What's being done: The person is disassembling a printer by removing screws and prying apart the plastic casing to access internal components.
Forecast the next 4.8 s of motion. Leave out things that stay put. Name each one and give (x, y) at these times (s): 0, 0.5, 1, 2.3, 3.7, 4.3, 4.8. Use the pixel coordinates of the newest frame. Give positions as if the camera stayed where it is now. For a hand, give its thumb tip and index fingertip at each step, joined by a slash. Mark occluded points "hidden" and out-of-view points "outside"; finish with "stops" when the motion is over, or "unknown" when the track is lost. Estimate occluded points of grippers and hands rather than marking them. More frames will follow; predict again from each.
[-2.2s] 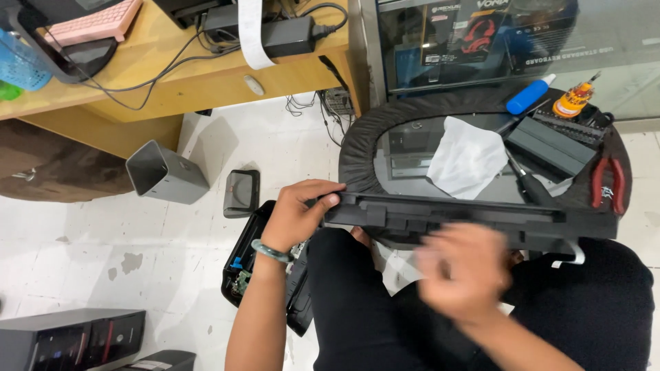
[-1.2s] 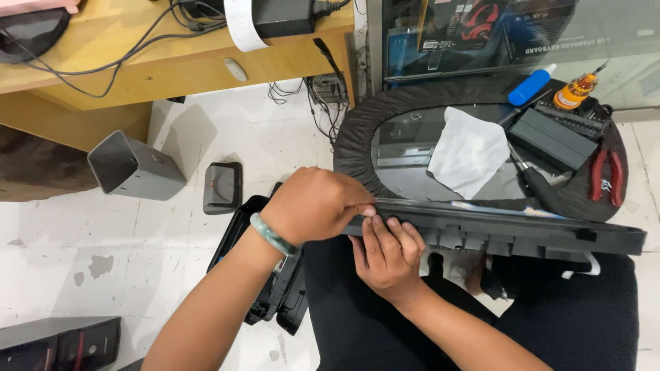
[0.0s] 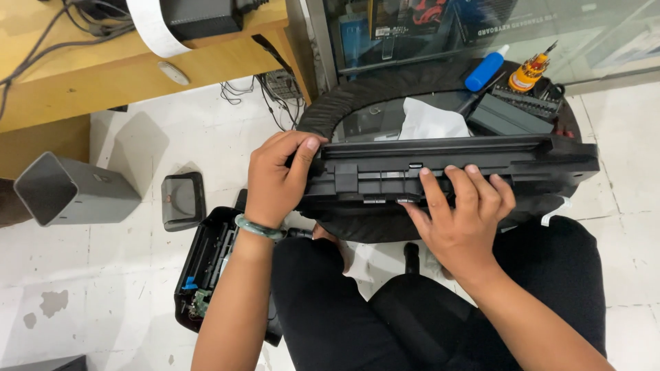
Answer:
black printer scanner assembly with lid: (449, 175) (447, 179) (432, 179) (417, 164) stops
left hand: (312, 136)/(324, 144) (315, 143)/(325, 150) (311, 131)/(321, 134) (299, 149)/(304, 133) (301, 147)/(304, 123) stops
right hand: (409, 196)/(425, 171) (416, 193)/(420, 174) (421, 159)/(428, 125) (445, 121)/(431, 122) (417, 123)/(412, 103) (426, 133)/(417, 135) (428, 136)/(415, 138)

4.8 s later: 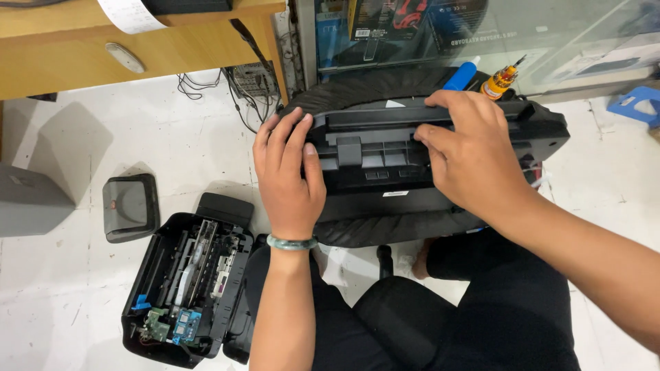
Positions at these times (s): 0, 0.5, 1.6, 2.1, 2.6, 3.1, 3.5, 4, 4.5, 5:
black printer scanner assembly with lid: (425, 163) (423, 170) (414, 158) (425, 165) (454, 254) (429, 273) (454, 282) outside outside outside
left hand: (304, 145)/(310, 120) (302, 151)/(310, 129) (267, 166)/(282, 145) (296, 192)/(298, 158) (443, 350)/(422, 254) outside/(440, 280) outside/(567, 279) outside/(639, 321) outside outside
right hand: (434, 137)/(420, 138) (416, 147)/(437, 143) (566, 106)/(554, 103) (547, 149)/(521, 126) (512, 170)/(461, 163) (461, 185)/(441, 189) (446, 189)/(434, 213) outside outside/(644, 303) outside

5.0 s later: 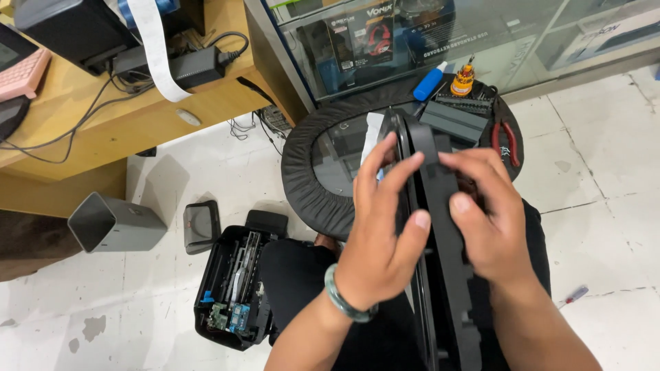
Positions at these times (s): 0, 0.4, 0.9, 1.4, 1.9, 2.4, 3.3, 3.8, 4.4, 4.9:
black printer scanner assembly with lid: (435, 242) (445, 221) (452, 241) (434, 254) (427, 263) (421, 268) (415, 268) (447, 268) (491, 284) (502, 288)
left hand: (421, 213)/(418, 158) (422, 169)/(419, 120) (442, 197)/(423, 124) (441, 290)/(412, 211) (453, 348)/(426, 285) (419, 361)/(421, 310) (408, 303)/(390, 230) (431, 268)/(432, 216) (469, 272)/(460, 257) (442, 227)/(456, 225)
right hand: (458, 192)/(442, 159) (459, 151)/(444, 120) (467, 180)/(447, 147) (468, 300)/(457, 255) (473, 341)/(443, 279) (477, 358)/(440, 301) (479, 362)/(442, 306) (556, 347)/(490, 298) (623, 296)/(546, 277) (646, 281)/(574, 264)

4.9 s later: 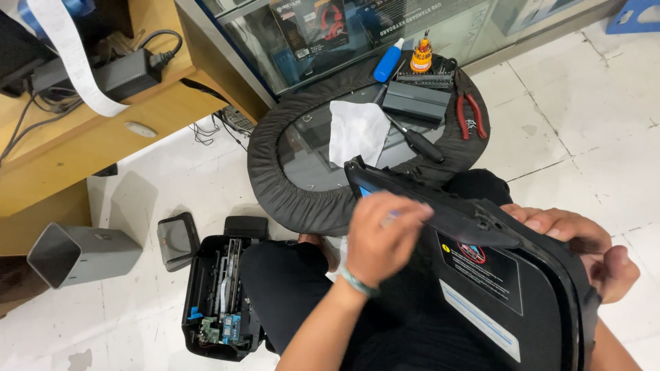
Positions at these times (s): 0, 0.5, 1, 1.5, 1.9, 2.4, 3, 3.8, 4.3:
black printer scanner assembly with lid: (480, 273) (481, 270) (472, 273) (455, 299) (448, 291) (465, 320) (433, 319) (392, 255) (378, 211)
left hand: (414, 217)/(428, 213) (405, 178)/(431, 177) (424, 195)/(442, 198) (436, 241)/(457, 247) (405, 291)/(407, 282) (333, 309)/(303, 282) (334, 304)/(298, 273) (296, 204)/(287, 220) (298, 162)/(288, 179)
right hand: (619, 248)/(547, 239) (644, 238)/(601, 228) (582, 253)/(566, 213) (587, 244)/(559, 194) (579, 246)/(545, 195) (593, 268)/(552, 226) (496, 250)/(538, 207) (385, 141)/(402, 148) (375, 103)/(388, 118)

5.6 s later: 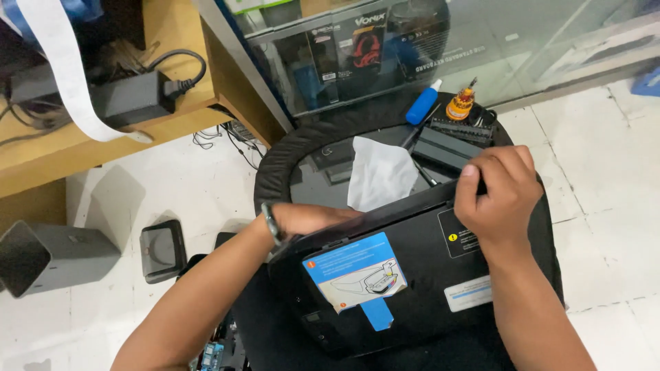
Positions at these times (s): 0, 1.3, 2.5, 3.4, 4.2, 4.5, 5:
black printer scanner assembly with lid: (402, 273) (396, 319) (411, 294) (424, 304) (437, 327) (439, 330) (446, 329)
left hand: (359, 225)/(377, 229) (394, 260)/(382, 211) (419, 238)/(407, 181) (429, 243)/(422, 185) (446, 251)/(434, 186) (456, 278)/(442, 192) (452, 277)/(440, 191)
right hand: (477, 164)/(469, 174) (413, 226)/(416, 246) (424, 224)/(431, 215) (438, 232)/(444, 224) (474, 327)/(449, 327) (464, 333)/(448, 326) (474, 332)/(458, 327)

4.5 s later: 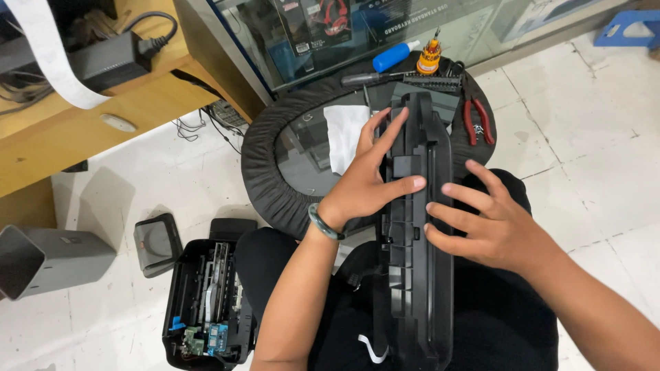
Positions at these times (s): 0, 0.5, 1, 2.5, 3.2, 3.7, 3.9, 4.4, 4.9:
black printer scanner assembly with lid: (415, 235) (421, 234) (413, 227) (431, 222) (440, 224) (446, 231) (434, 226) (408, 205) (330, 261)
left hand: (425, 185)/(406, 110) (422, 187)/(405, 111) (409, 184)/(392, 114) (446, 143)/(447, 94) (407, 194)/(388, 159) (377, 210)/(375, 213) (364, 204)/(368, 207) (313, 211)/(316, 212) (247, 258)/(237, 259)
right hand: (436, 233)/(424, 234) (445, 233)/(431, 231) (428, 227)/(431, 232) (455, 181)/(450, 119) (475, 184)/(465, 153) (489, 221)/(479, 186) (486, 240)/(472, 194) (503, 217)/(476, 173) (399, 240)/(381, 223)

